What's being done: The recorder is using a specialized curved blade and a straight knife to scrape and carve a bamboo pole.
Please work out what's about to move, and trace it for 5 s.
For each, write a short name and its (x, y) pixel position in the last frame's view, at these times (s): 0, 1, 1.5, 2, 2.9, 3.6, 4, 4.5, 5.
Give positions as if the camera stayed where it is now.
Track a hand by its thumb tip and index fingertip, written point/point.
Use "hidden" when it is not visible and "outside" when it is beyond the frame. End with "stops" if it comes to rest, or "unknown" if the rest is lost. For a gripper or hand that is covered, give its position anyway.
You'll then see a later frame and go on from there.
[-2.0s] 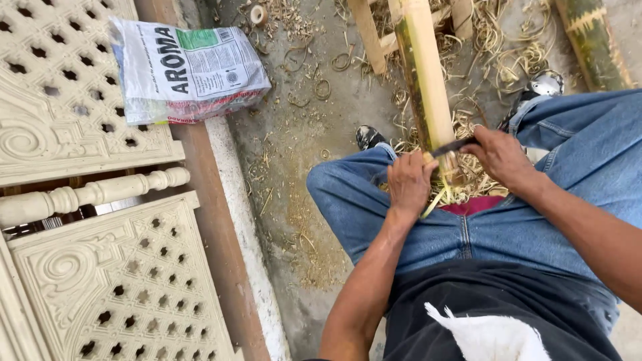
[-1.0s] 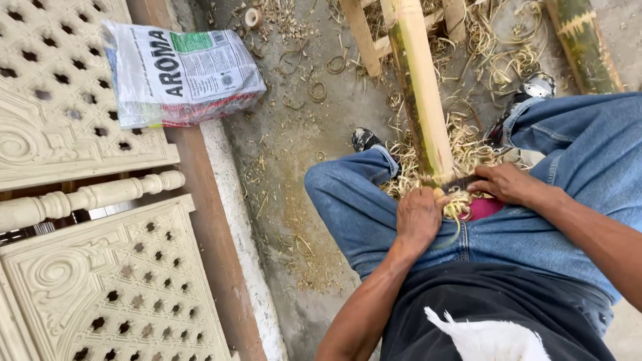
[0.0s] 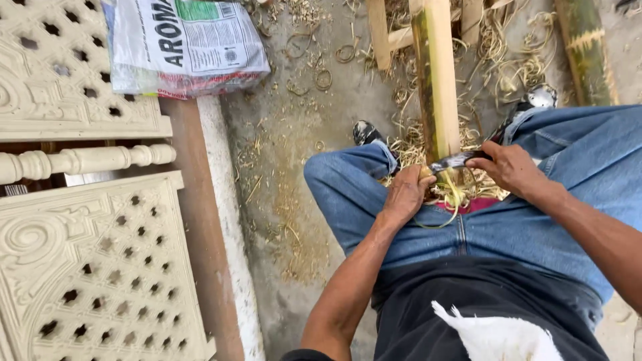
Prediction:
curved blade with wooden handle: (449, 162) (349, 102) (295, 139) (297, 143) (300, 148) (311, 131) (308, 135) (322, 118) (401, 60)
partly peeled bamboo pole: (436, 65) (436, 65) (436, 65) (436, 65) (411, 49) (409, 44) (423, 34) (418, 33) (426, 29)
bunch of curly bamboo shavings: (453, 195) (453, 195) (429, 184) (452, 172) hidden hidden hidden hidden hidden
left hand: (433, 178)/(423, 171) (353, 154)/(352, 161) (306, 173)/(296, 176) (307, 174)/(298, 177) (309, 176)/(302, 180) (317, 162)/(307, 167) (314, 164)/(305, 168) (330, 165)/(330, 169) (381, 89)/(374, 100)
right hand: (468, 163)/(485, 159) (462, 146)/(487, 134) (448, 187)/(459, 179) (504, 140)/(491, 152) (421, 129)/(450, 118) (415, 144)/(448, 124) (417, 143)/(459, 130) (416, 147)/(449, 136) (514, 67)/(530, 65)

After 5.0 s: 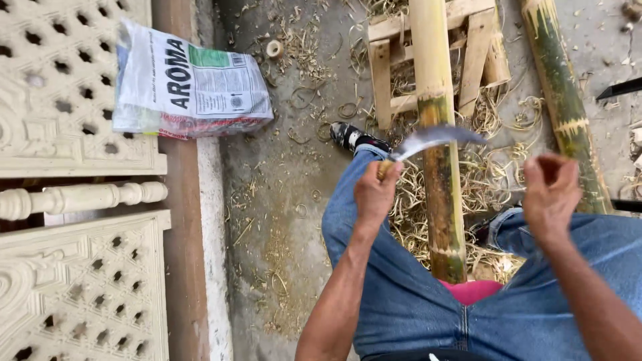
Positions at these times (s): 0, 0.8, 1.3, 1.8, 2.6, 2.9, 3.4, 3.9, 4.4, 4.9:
curved blade with wooden handle: (419, 141) (451, 78) (458, 67) (456, 76) (466, 127) (465, 234) (427, 75) (407, 81) (424, 121) (428, 153)
left hand: (398, 166)/(389, 172) (442, 79)/(420, 88) (444, 74)/(422, 84) (443, 81)/(423, 86) (458, 132)/(436, 130) (456, 234)/(436, 227) (413, 89)/(403, 89) (403, 92)/(397, 89) (408, 125)/(403, 132) (413, 154)/(404, 153)
right hand: (526, 164)/(541, 162) (470, 80)/(479, 87) (474, 76)/(477, 85) (471, 84)/(478, 89) (478, 137)/(488, 142) (487, 247)/(486, 243) (448, 79)/(453, 81) unknown

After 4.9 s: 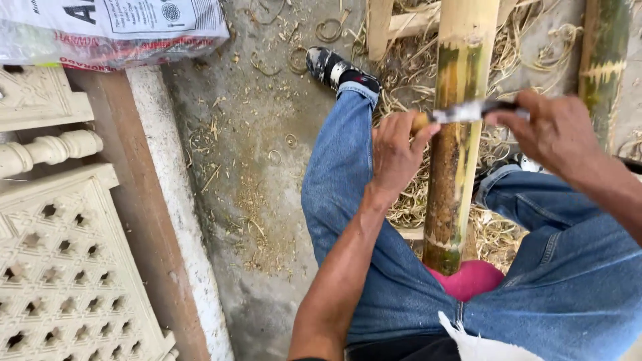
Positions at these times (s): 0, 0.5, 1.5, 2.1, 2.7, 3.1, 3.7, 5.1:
curved blade with wooden handle: (457, 113) (464, 117) (477, 106) (478, 197) (507, 51) (480, 219) (519, 66) (464, 201)
left hand: (439, 120)/(422, 112) (447, 129)/(429, 120) (457, 123)/(439, 115) (472, 201)/(450, 187) (491, 72)/(460, 55) (474, 221)/(449, 208) (510, 83)/(478, 67) (452, 215)/(434, 206)
right hand: (495, 110)/(520, 110) (502, 109)/(518, 119) (514, 117)/(515, 124) (509, 194)/(518, 204) (536, 59)/(537, 66) (505, 220)/(522, 223) (545, 73)/(544, 79) (494, 214)/(505, 220)

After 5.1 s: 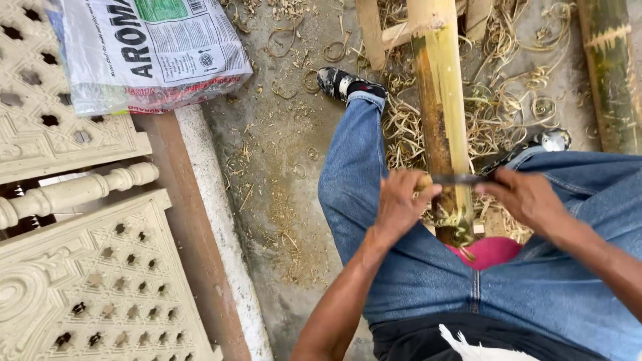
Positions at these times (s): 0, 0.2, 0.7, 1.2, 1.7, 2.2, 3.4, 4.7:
curved blade with wooden handle: (451, 179) (442, 72) (443, 97) (439, 113) (447, 107) (453, 100) (433, 41) (429, 123)
left hand: (439, 189)/(423, 185) (424, 90)/(409, 84) (429, 110)/(411, 102) (422, 125)/(410, 125) (430, 119)/(416, 114) (434, 117)/(425, 118) (420, 59)/(404, 47) (412, 133)/(406, 129)
right hand: (482, 189)/(495, 195) (468, 71)/(469, 76) (469, 94)/(483, 103) (464, 115)/(475, 118) (474, 107)/(484, 114) (482, 103)/(488, 105) (465, 41)/(481, 43) (456, 128)/(470, 137)

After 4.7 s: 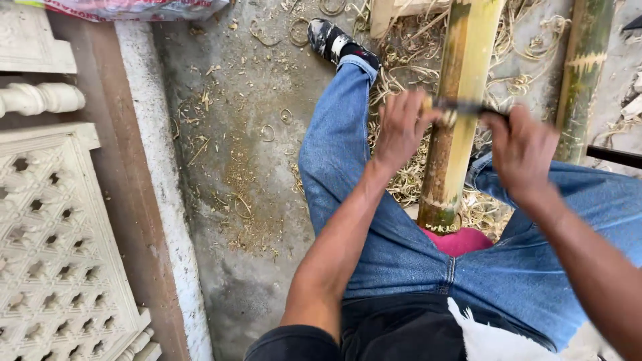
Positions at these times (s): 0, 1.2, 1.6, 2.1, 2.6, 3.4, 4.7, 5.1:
curved blade with wooden handle: (456, 106) (458, 103) (437, 152) (455, 24) (439, 184) (456, 158) (472, 193) (525, 13)
left hand: (436, 113)/(427, 108) (436, 108)/(428, 101) (417, 153)/(407, 146) (439, 36)/(427, 21) (414, 182)/(407, 178) (439, 168)/(423, 155) (459, 200)/(442, 191) (505, 32)/(477, 24)
right hand: (486, 118)/(494, 131) (486, 113)/(505, 132) (460, 162)/(480, 172) (498, 41)/(510, 45) (462, 191)/(485, 199) (480, 166)/(497, 178) (498, 202)/(510, 203) (556, 24)/(560, 31)

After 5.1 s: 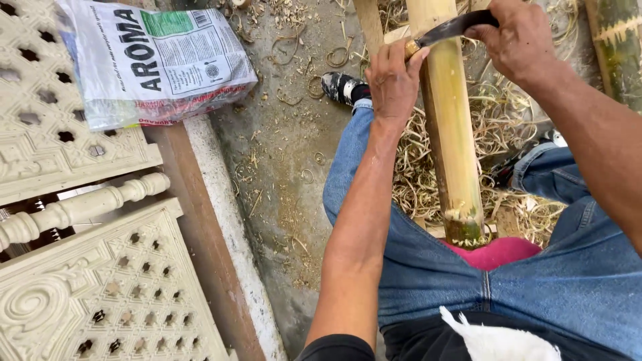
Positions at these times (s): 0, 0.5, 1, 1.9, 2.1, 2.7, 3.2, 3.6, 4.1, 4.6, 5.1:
curved blade with wooden handle: (441, 32) (464, 199) (361, 162) (297, 60) (329, 32) (398, 41) (398, 50) (398, 85) (395, 44) (388, 74) (398, 50)
partly peeled bamboo pole: (445, 80) (445, 80) (445, 80) (434, 55) (426, 42) stops
left hand: (426, 54)/(408, 52) (449, 208)/(435, 202) (370, 216)/(368, 219) (307, 98)/(317, 102) (339, 70)/(342, 72) (391, 76)/(398, 91) (392, 90)/(397, 104) (385, 116)/(389, 129) (389, 84)/(394, 93) (381, 111)/(384, 125) (391, 89)/(394, 106)
right hand: (472, 30)/(483, 31) (491, 193)/(506, 189) (500, 174)/(524, 151) outside outside (362, 53)/(389, 58) (363, 62)/(386, 70) (362, 87)/(382, 92) (356, 50)/(381, 58) (350, 78)/(374, 84) (360, 54)/(387, 62)

